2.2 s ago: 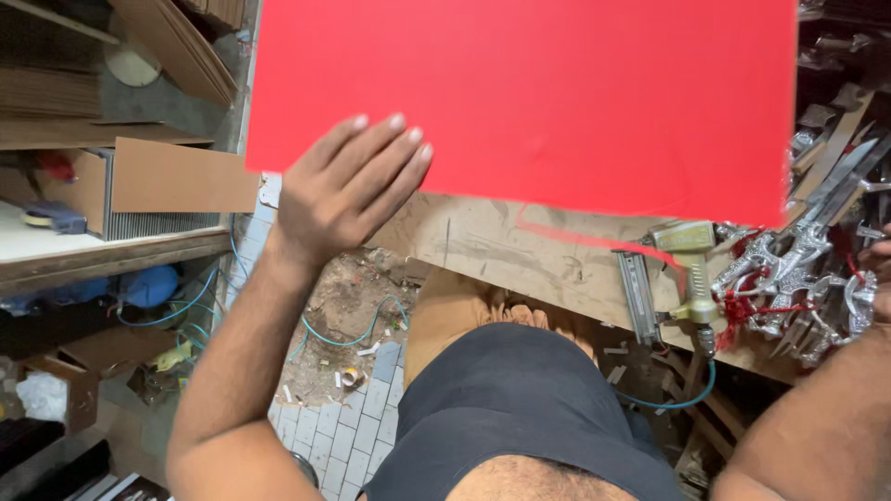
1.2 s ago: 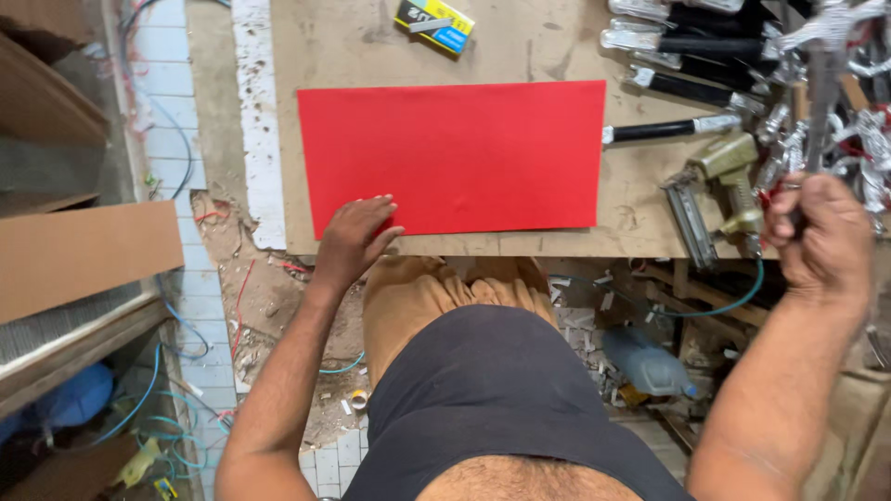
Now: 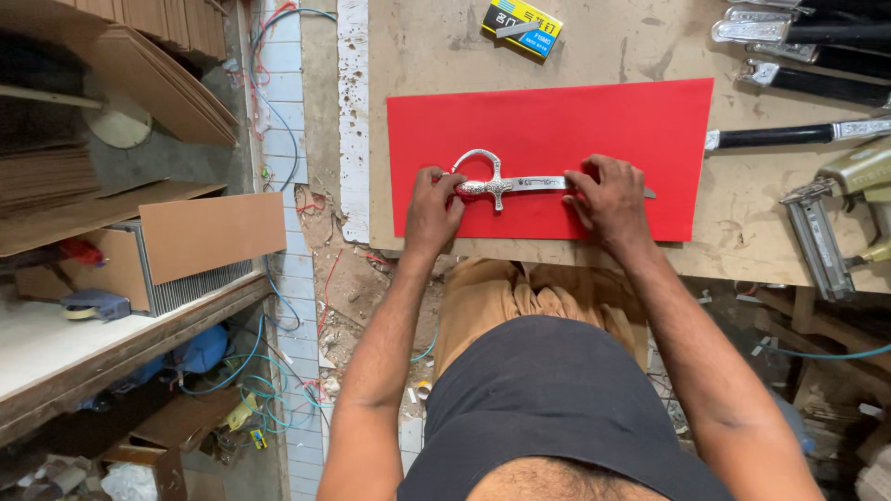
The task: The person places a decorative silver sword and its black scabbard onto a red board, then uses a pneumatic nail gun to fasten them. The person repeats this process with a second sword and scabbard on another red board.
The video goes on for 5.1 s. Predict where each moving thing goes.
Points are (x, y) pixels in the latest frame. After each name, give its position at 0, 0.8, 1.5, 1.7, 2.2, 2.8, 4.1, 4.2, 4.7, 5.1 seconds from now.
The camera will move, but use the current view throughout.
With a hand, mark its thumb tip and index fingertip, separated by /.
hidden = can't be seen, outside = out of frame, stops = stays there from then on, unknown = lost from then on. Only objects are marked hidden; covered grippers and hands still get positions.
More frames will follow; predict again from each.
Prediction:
red board: (547, 160) (547, 160) (547, 160) (547, 160) (547, 160) (547, 160) (529, 162) (530, 163) (546, 164) (545, 161)
silver sword with red tassel: (536, 184) (570, 211) (522, 185) (526, 178) (528, 181) (531, 177) (515, 194) (518, 194) stops
left hand: (464, 198)/(461, 172) (438, 176)/(454, 186) (413, 156)/(388, 149) (451, 199)/(418, 163) (444, 195)/(436, 173) (445, 193)/(438, 173) (503, 254)/(488, 198) (513, 250)/(507, 195) (496, 224)/(512, 199) (493, 226)/(509, 199)
right hand: (564, 199)/(569, 173) (551, 216)/(538, 205) (554, 195)/(564, 160) (618, 198)/(635, 182) (635, 196)/(640, 186) (636, 194)/(639, 185) (593, 227)/(607, 198) (586, 225)/(593, 197) (597, 219)/(588, 204) (596, 217)/(590, 204)

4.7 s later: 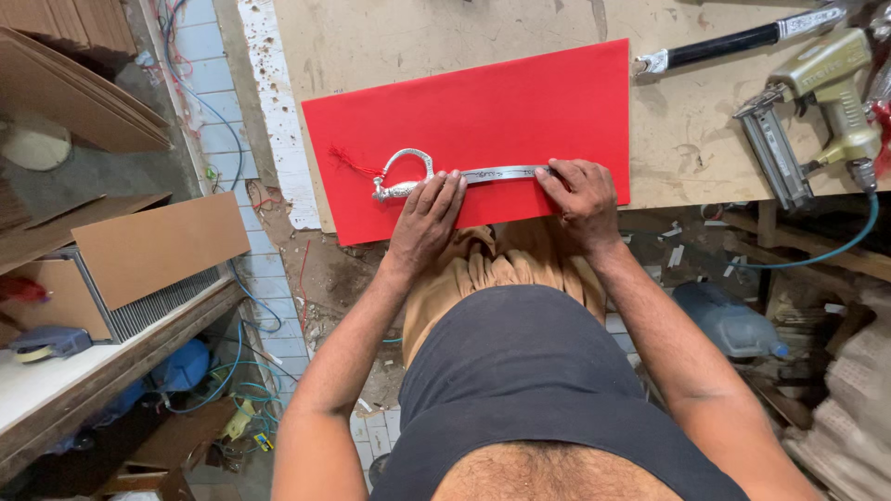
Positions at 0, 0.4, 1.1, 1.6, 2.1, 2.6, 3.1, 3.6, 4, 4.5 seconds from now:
red board: (473, 145) (472, 142) (479, 142) (501, 133) (529, 89) (659, 54) (660, 47) (518, 64) (414, 95) (402, 86)
silver sword with red tassel: (473, 177) (472, 174) (480, 172) (484, 165) (471, 99) (535, 61) (530, 79) (484, 120) (426, 147) (426, 138)
olive pneumatic nail gun: (810, 111) (810, 111) (810, 111) (812, 117) (812, 163) (548, 185) (496, 182) (589, 232) (703, 143) (627, 192)
left hand: (451, 207)/(462, 178) (449, 208)/(460, 178) (457, 210)/(467, 178) (457, 206)/(470, 169) (418, 173)/(445, 101) (422, 140)/(467, 21) (411, 155)/(462, 40) (436, 208)/(451, 135) (397, 191)/(408, 162) (403, 184)/(412, 144)
right hand: (554, 182)/(541, 168) (552, 180)/(543, 168) (566, 179)/(562, 164) (823, 137)/(865, 109) (795, 186)/(805, 175) (547, 181)/(538, 179) (508, 177)/(491, 183) (614, 235)/(602, 226) (700, 147)/(707, 131) (627, 189)/(637, 172)

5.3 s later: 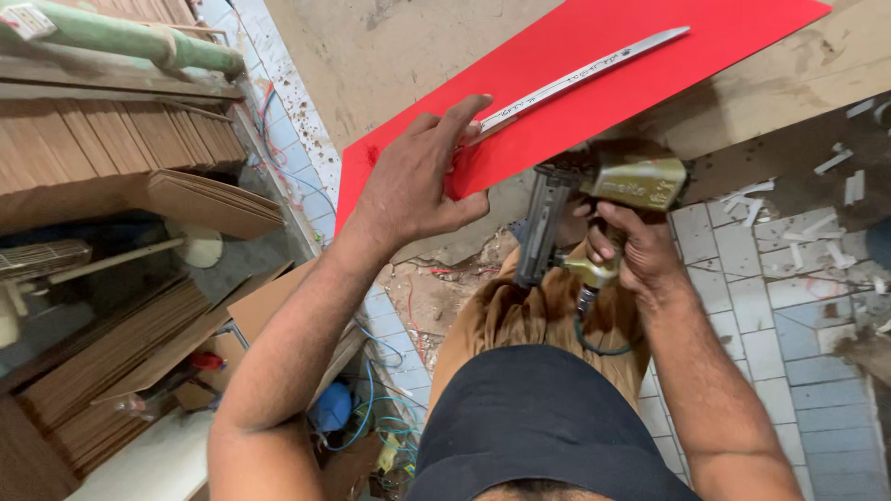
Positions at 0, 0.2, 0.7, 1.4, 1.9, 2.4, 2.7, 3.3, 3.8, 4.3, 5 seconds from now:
red board: (564, 90) (589, 90) (602, 94) (622, 82) (651, 71) (566, 109) (510, 119) (494, 140) (445, 195) (464, 166) (492, 121)
silver sword with red tassel: (543, 95) (557, 95) (559, 105) (571, 98) (583, 96) (526, 138) (510, 162) (518, 167) (460, 228) (449, 139) (499, 111)
black scabbard with silver ends: outside outside outside outside outside outside outside outside outside outside (528, 188)
olive pneumatic nail gun: (601, 206) (577, 200) (570, 204) (574, 206) (566, 220) (611, 229) (846, 299) outside outside outside outside
left hand: (478, 198)/(479, 95) (490, 197)/(495, 98) (500, 204)/(504, 103) (510, 202)/(515, 101) (519, 210)/(522, 104) (505, 235)/(498, 135) (491, 191)/(487, 163) (502, 155)/(453, 78) (370, 250)/(364, 250) (465, 234)/(460, 220) (458, 232)/(450, 214)
right hand: (606, 208)/(603, 200) (582, 197)/(572, 196) (577, 195)/(565, 199) (578, 196)/(564, 194) (572, 204)/(560, 207) (635, 216)/(617, 224) (875, 305)/(851, 293) outside (873, 9)/outside outside (579, 159)/(584, 120)

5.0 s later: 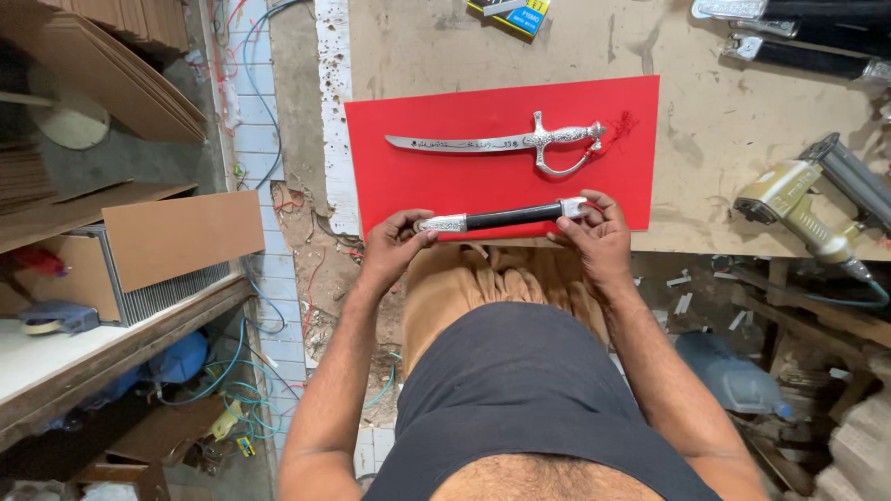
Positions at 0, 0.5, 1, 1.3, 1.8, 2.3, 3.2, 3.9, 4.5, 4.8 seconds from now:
red board: (504, 159) (504, 159) (504, 159) (504, 159) (504, 159) (511, 156) (513, 164) (516, 168) (619, 153) (677, 162)
silver sword with red tassel: (501, 142) (501, 142) (501, 142) (501, 142) (501, 142) (501, 142) (501, 142) (494, 137) (555, 108) (584, 118)
black scabbard with silver ends: (501, 217) (486, 210) (494, 196) (492, 193) (494, 193) (496, 199) (496, 199) (502, 195) (557, 141) (579, 149)
olive pneumatic nail gun: (814, 195) (814, 195) (814, 195) (814, 195) (814, 195) (814, 195) (814, 195) (817, 162) (707, 278) (614, 249)
left hand: (436, 232)/(434, 212) (439, 228)/(432, 198) (444, 205)/(423, 186) (430, 207)/(420, 179) (434, 209)/(427, 188) (434, 229)/(386, 173) (482, 262)/(440, 201) (494, 226)/(511, 190) (524, 200)/(565, 143) (540, 208)/(585, 154)
right hand: (564, 220)/(580, 191) (540, 215)/(550, 188) (546, 196)/(571, 179) (558, 199)/(574, 183) (564, 200)/(572, 191) (592, 210)/(624, 181) (612, 217)/(649, 183) (758, 203)/(780, 159) (696, 263)/(708, 246) (605, 241)/(600, 234)

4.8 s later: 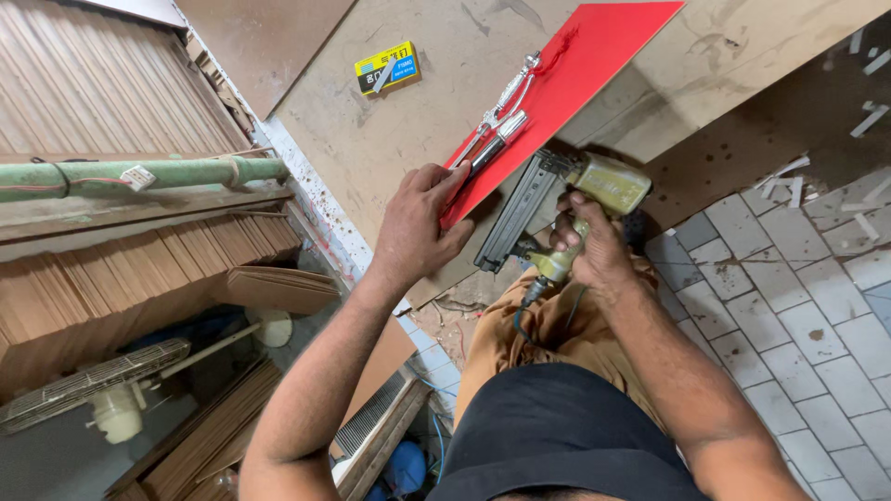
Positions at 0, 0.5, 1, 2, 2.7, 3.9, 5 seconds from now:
red board: (550, 104) (547, 107) (532, 114) (507, 166) (511, 119) (521, 120) (528, 118)
silver sword with red tassel: (487, 125) (489, 123) (486, 123) (481, 159) (469, 134) (482, 123) (488, 119)
black scabbard with silver ends: (484, 154) (483, 156) (487, 155) (510, 206) (481, 163) (494, 146) (496, 146)
olive pneumatic nail gun: (568, 206) (551, 204) (525, 222) (631, 252) (550, 245) (500, 245) (490, 265)
left hand: (461, 224)/(462, 163) (462, 225)/(462, 167) (463, 223)/(464, 164) (515, 236)/(507, 197) (444, 264)/(429, 209) (449, 250)/(443, 189) (456, 246)/(447, 185)
right hand: (578, 200)/(575, 196) (564, 194)/(559, 195) (544, 208)/(538, 207) (667, 242)/(656, 237) (584, 237)/(579, 233) (522, 233)/(515, 238) (507, 249)/(501, 251)

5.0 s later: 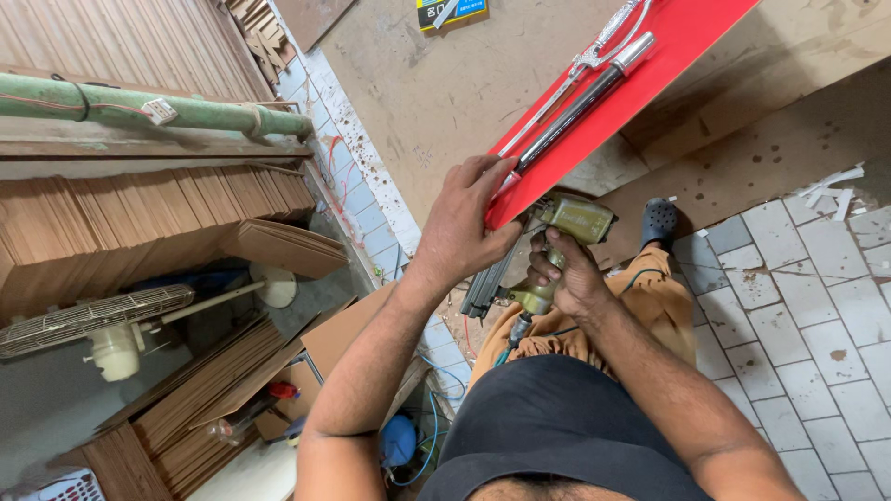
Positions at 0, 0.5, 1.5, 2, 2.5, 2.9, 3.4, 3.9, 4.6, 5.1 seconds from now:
red board: (613, 90) (615, 89) (493, 190) (478, 199) (495, 166) (723, 199) outside outside outside outside
silver sword with red tassel: (564, 88) (563, 91) (493, 171) (483, 175) (488, 156) (661, 176) outside outside outside outside
black scabbard with silver ends: (564, 120) (560, 131) (495, 228) (480, 234) (500, 207) (687, 246) outside outside outside outside
olive pneumatic nail gun: (543, 248) (540, 248) outside (729, 52) outside stops
left hand: (508, 224)/(509, 156) (509, 229)/(507, 163) (504, 234)/(496, 218) (486, 243)/(461, 219) (433, 245)/(399, 245) (479, 163)/(478, 164) (856, 249)/(829, 206) (717, 273)/(688, 250) (715, 306)/(686, 286) (787, 211)/(774, 192)
right hand: (554, 233)/(546, 235) (552, 233)/(545, 236) outside (710, 72)/(717, 15) (634, 117)/(651, 79) (838, 219)/(816, 238) outside outside outside outside

